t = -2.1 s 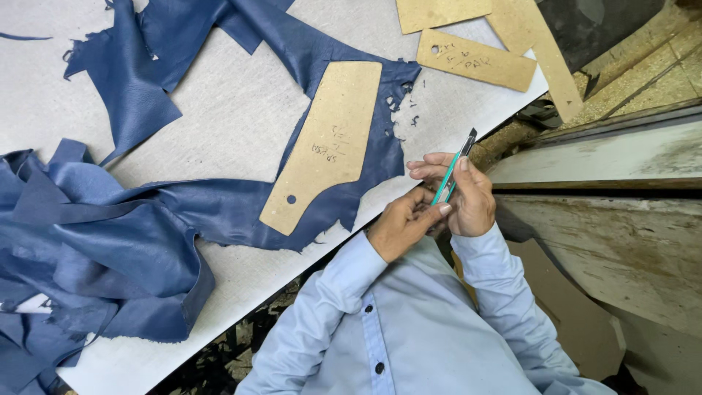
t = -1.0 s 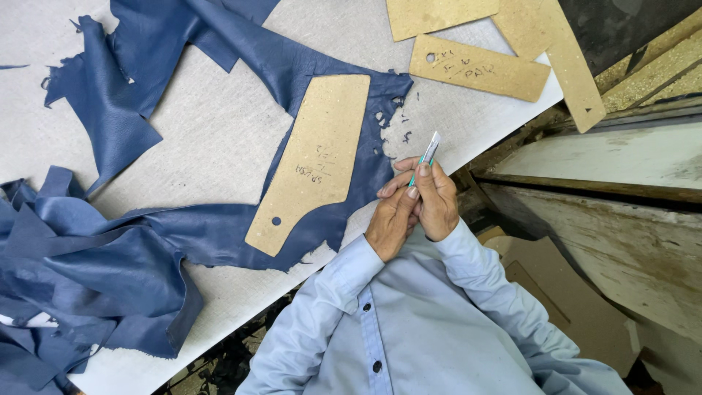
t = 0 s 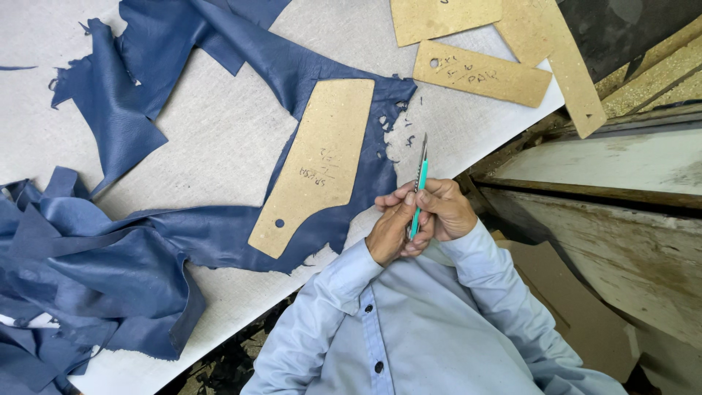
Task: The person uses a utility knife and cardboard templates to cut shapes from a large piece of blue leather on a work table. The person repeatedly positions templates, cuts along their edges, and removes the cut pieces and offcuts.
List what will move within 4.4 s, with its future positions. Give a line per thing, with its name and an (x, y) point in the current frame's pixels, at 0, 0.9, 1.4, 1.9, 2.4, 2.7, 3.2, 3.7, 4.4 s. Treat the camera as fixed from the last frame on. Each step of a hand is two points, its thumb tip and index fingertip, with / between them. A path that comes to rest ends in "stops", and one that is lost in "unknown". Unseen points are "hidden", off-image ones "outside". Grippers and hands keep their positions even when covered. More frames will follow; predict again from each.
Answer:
teal utility knife: (420, 189) (468, 133) (476, 132) (501, 131) (502, 133) (451, 218) (423, 222) (347, 169) (311, 165)
left hand: (407, 190)/(425, 220) (332, 172)/(320, 166) (334, 173)/(321, 168) (336, 178)/(323, 171) (337, 175)/(326, 170) (337, 172)/(327, 168) (359, 188)/(334, 169) (338, 180)/(352, 178) (305, 173)/(315, 170)
right hand: (420, 194)/(400, 195) (472, 141)/(466, 162) (480, 137)/(481, 161) (506, 135)/(517, 159) (507, 141)/(509, 166) (434, 229)/(440, 231) (419, 222)/(401, 212) (402, 29)/(415, 25) outside

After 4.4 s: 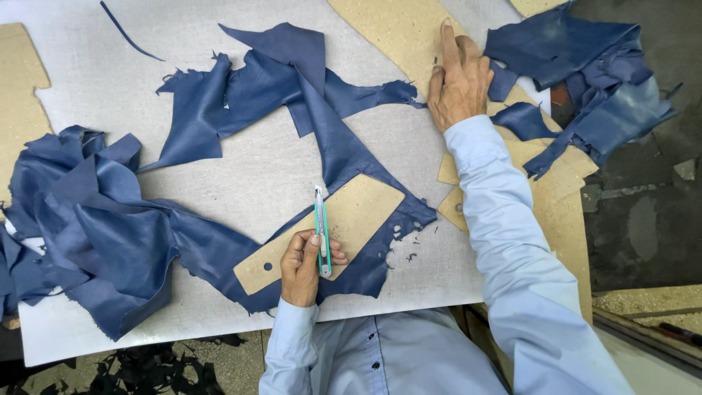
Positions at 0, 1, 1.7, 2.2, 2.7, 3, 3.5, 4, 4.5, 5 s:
teal utility knife: (322, 232) (327, 223) (327, 233) (329, 232) (330, 234) (331, 234) (331, 232) (331, 225) (331, 219) (334, 218)
left hand: (314, 236)/(324, 237) (323, 229)/(329, 225) (323, 238)/(328, 234) (324, 238)/(329, 234) (325, 239)/(332, 236) (326, 238)/(332, 235) (325, 234)/(333, 233) (326, 227)/(333, 225) (327, 222)/(332, 221) (330, 221)/(335, 218)
right hand: (441, 72)/(445, 29) (434, 63)/(439, 62) (439, 70)/(441, 69) (436, 74)/(441, 71) (435, 75)/(440, 72) (435, 75)/(438, 62) (437, 73)/(439, 30) (433, 66)/(438, 24) (426, 63)/(440, 14) (308, 92)/outside

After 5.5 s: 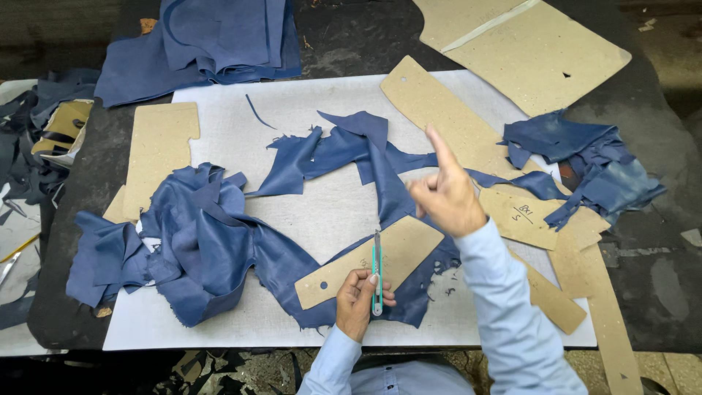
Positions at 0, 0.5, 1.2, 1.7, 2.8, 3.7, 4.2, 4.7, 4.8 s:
teal utility knife: (377, 274) (376, 309) (375, 298) (377, 236) (385, 277) (430, 291) (500, 216) (453, 277) (451, 281)
left hand: (373, 276)/(377, 275) (374, 310)/(377, 309) (377, 312)/(374, 289) (379, 264)/(378, 241) (382, 305)/(385, 283) (376, 368)/(373, 345) outside outside outside
right hand: (415, 188)/(435, 130) (408, 121)/(432, 55) (407, 216)/(407, 191) (429, 302)/(427, 285) (423, 310)/(422, 296) (425, 289)/(410, 281) (488, 223)/(485, 210) (446, 281)/(441, 270) (447, 280)/(440, 271)

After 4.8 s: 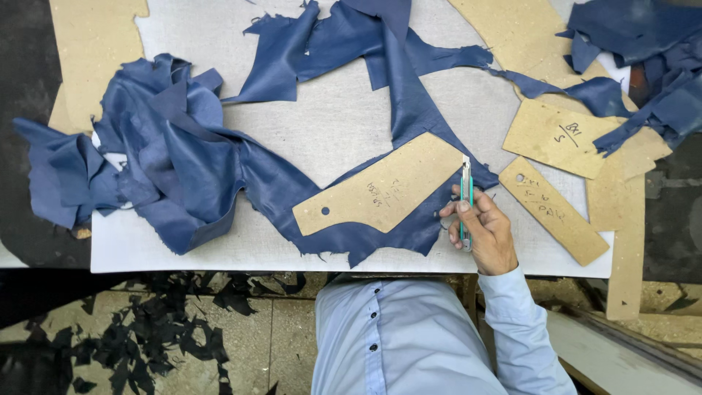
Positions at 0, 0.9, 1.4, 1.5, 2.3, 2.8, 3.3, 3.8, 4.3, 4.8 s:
teal utility knife: (466, 202) (369, 246) (361, 242) (359, 241) (347, 234) (383, 228) (387, 237) (411, 255) (446, 216) (519, 146)
left hand: (305, 355)/(304, 346) (300, 242)/(298, 226) (371, 210)/(416, 175) (371, 216)/(418, 173) (379, 210)/(418, 178) (363, 225)/(410, 179) (345, 225)/(401, 183) (335, 224)/(398, 181) (340, 224)/(389, 186) (341, 214)/(383, 194)
right hand: (463, 202)/(455, 190) (365, 259)/(367, 230) (317, 244)/(315, 229) (320, 245)/(320, 229) (359, 242)/(347, 234) (345, 246)/(328, 235) (401, 249)/(388, 231) (416, 263)/(417, 252) (412, 250)/(395, 237) (491, 170)/(470, 166)

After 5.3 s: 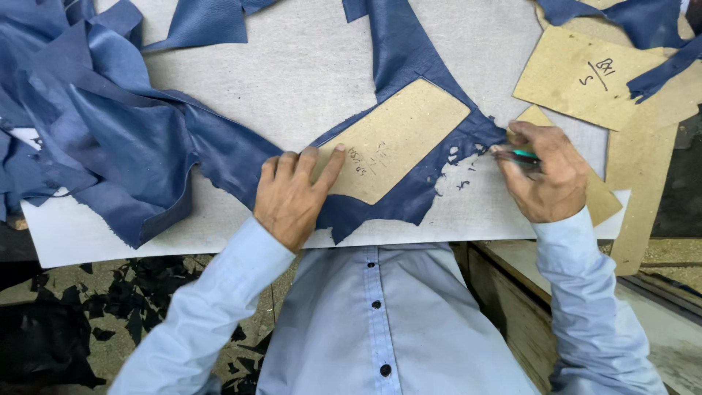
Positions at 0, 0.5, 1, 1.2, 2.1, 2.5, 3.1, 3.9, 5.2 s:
teal utility knife: (520, 156) (462, 50) (394, 168) (432, 151) (466, 93) (497, 98) (452, 110) (301, 159) (315, 199)
curved cardboard template with hole: (378, 148) (385, 144) (362, 152) (392, 163) (525, 31) stops
curved blue leather panel: hidden hidden hidden (351, 153) (351, 153) (361, 140) (319, 161) stops
left hand: (308, 182)/(339, 146) (299, 184)/(264, 138) (310, 211)/(256, 137) (304, 218)/(245, 134) (331, 185)/(257, 123) (337, 193)/(259, 128) (330, 203)/(278, 144) (327, 214)/(306, 192) (305, 214)/(297, 206)
right hand: (503, 154)/(519, 128) (439, 60)/(462, 48) (383, 184)/(374, 123) (420, 168)/(422, 117) (439, 110)/(466, 102) (479, 89)/(492, 96) (444, 120)/(459, 96) (318, 158)/(293, 157) (328, 204)/(314, 194)

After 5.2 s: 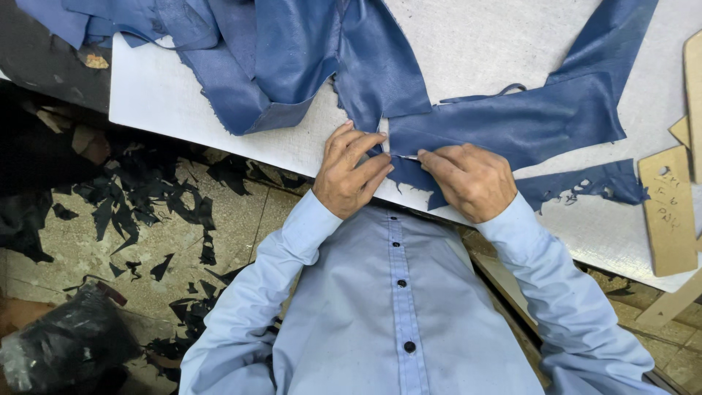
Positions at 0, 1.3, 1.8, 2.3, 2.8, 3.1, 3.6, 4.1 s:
teal utility knife: (419, 158) (605, 129) outside (588, 121) (458, 118) (463, 91) (625, 66) (628, 93)
curved cardboard template with hole: (694, 93) (694, 93) outside outside (388, 137) (389, 148) (233, 37) hidden
large ragged blue leather hide: (356, 60) (356, 60) (356, 60) (356, 60) (356, 60) (360, 22) (368, 56) (364, 52)
curved blue leather panel: (510, 126) (533, 124) (545, 158) (395, 132) (307, 136) (391, 110) outside hidden
left hand: (391, 169)/(389, 159) (476, 128)/(471, 90) (519, 142)/(507, 111) (355, 110)/(341, 90) (310, 49)/(317, 93) (336, 123)/(346, 98) (158, 6)/outside unknown
right hand: (429, 169)/(423, 153) (582, 121)/(610, 118) (678, 110)/outside (683, 120)/outside (437, 129)/(442, 117) (448, 100)/(436, 72) (590, 61)/(606, 50) (602, 82)/(618, 63)

